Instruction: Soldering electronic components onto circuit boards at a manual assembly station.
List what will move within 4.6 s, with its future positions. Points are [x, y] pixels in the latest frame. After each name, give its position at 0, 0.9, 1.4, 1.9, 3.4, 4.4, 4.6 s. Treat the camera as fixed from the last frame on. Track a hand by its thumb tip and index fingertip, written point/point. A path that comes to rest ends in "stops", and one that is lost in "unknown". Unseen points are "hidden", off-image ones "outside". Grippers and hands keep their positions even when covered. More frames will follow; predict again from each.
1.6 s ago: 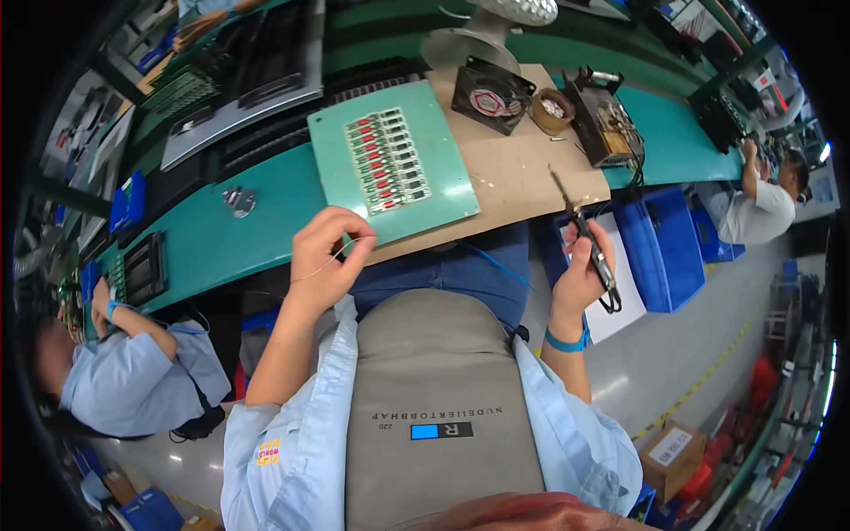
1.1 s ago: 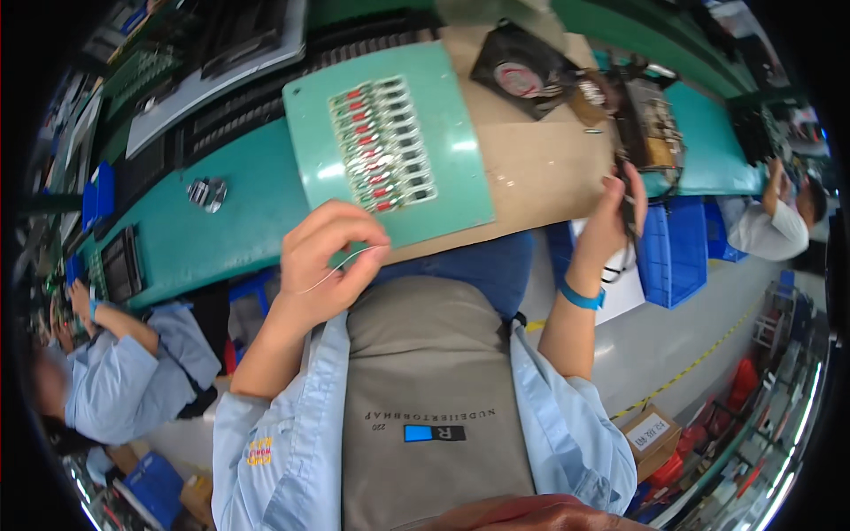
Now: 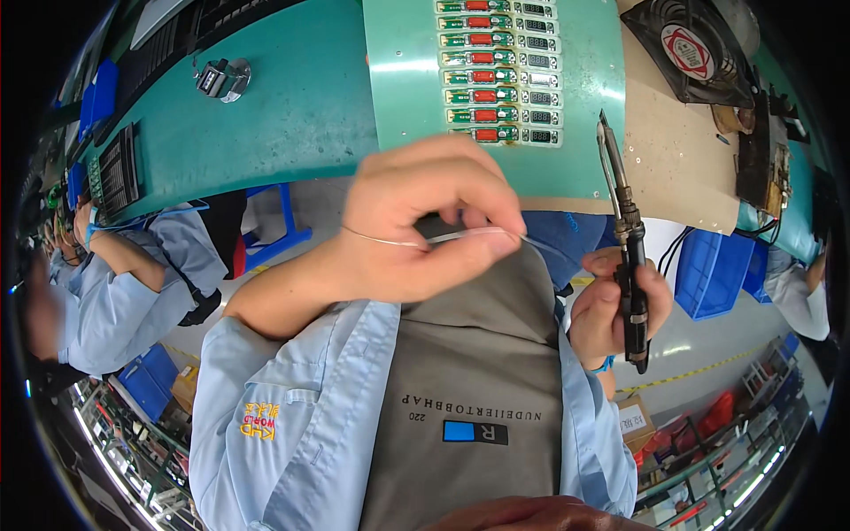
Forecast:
black soldering iron: [630, 239] [568, 231] stops
thin solder wire: [425, 243] [377, 162] [384, 162] [387, 161] [395, 157] stops
left hand: [492, 233]/[506, 229] [444, 127]/[451, 112] [452, 130]/[458, 114] [454, 130]/[463, 112] [460, 127]/[466, 112] [459, 131]/[465, 116] [459, 134]/[468, 118]
right hand: [597, 280]/[633, 275] [560, 298]/[592, 266] [550, 295]/[583, 261] [553, 300]/[587, 260] stops

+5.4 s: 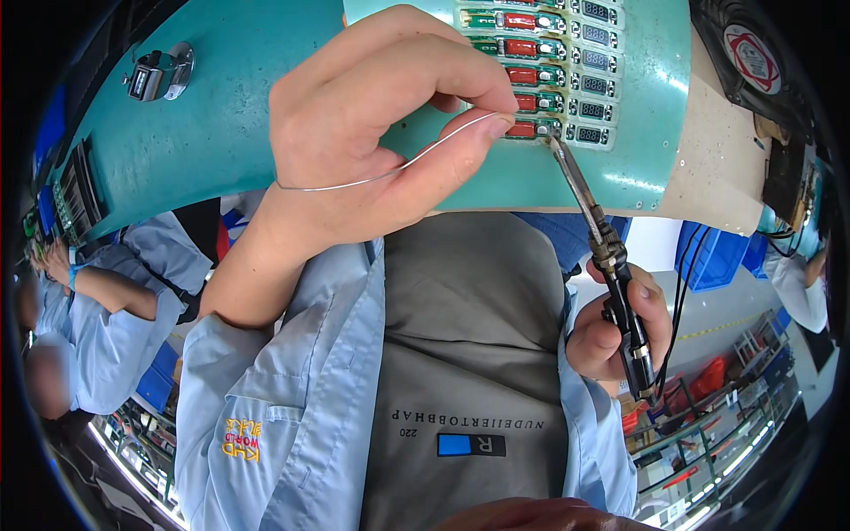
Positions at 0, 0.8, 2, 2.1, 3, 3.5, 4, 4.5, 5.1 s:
black soldering iron: [611, 259] [716, 287] [776, 136] [776, 134] [806, 180] stops
thin solder wire: [402, 166] [341, 112] [373, 69] [368, 67] [356, 257] [112, 180] [149, 142] [246, 124] [239, 93]
green circuit board fixture with orange lid: [537, 66] [537, 66] [537, 66] [537, 66] [537, 66] [537, 66] [537, 66] [537, 66] [516, 18]
left hand: [489, 125]/[507, 106] [405, 110]/[403, 97] [452, 64]/[456, 61] [447, 62]/[451, 59] [459, 297]/[546, 171] [127, 132]/[89, 102] [178, 117]/[151, 64] [330, 96]/[298, 9] [383, 107]/[334, 3]
right hand: [593, 338]/[636, 286] [681, 346]/[704, 307] [770, 158]/[767, 137] [766, 156]/[763, 135] [584, 226]/[577, 201] [704, 224]/[660, 176] [717, 231]/[663, 170] [683, 155]/[696, 119] [640, 134]/[647, 106]

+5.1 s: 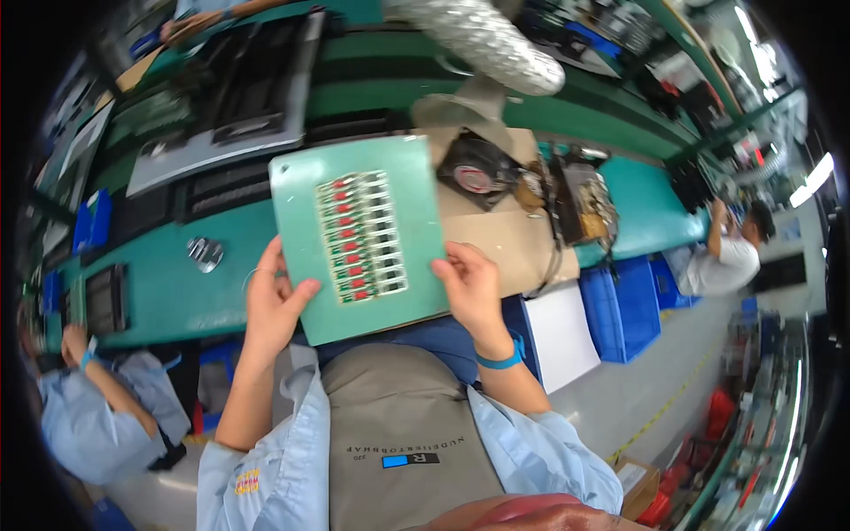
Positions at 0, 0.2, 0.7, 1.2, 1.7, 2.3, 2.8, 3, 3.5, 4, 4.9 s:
thin solder wire: [252, 273] [264, 286] [273, 313] [283, 338] [311, 327] [314, 328] [285, 318] [280, 308] [280, 292] [257, 300] [250, 257]
green circuit board fixture with orange lid: [360, 236] [389, 223] [400, 273] [343, 241] [348, 226] [351, 221] [352, 218] [352, 220] [353, 219] [348, 222] [342, 223]
left hand: [312, 286]/[290, 238] [335, 301]/[321, 262] [350, 314]/[374, 298] [336, 283]/[357, 259] [356, 281]/[369, 261] [360, 286]/[371, 270] [339, 287]/[329, 275] [326, 289]/[314, 276] [324, 286]/[311, 277] [300, 272]/[289, 261] [257, 126]/[267, 107]
right hand: [439, 267]/[438, 250] [465, 272]/[465, 254] [493, 242]/[469, 219] [443, 270]/[423, 253] [435, 243]/[429, 219] [442, 245]/[441, 216] [429, 259]/[430, 237] [416, 270]/[422, 255] [407, 273]/[409, 262] [421, 273]/[419, 249] [421, 258]/[430, 207]

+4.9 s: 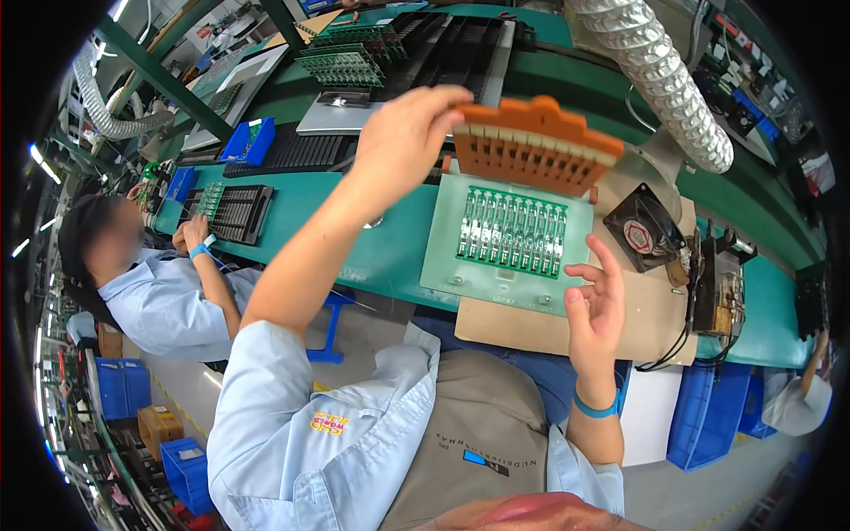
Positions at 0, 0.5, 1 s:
thin solder wire: [403, 231] [405, 214] [413, 219]
left hand: [452, 116]/[463, 101] [478, 84]/[477, 75] [498, 113]/[492, 102]
right hand: [569, 291]/[593, 246] [575, 297]/[577, 277] [573, 304]/[573, 291]

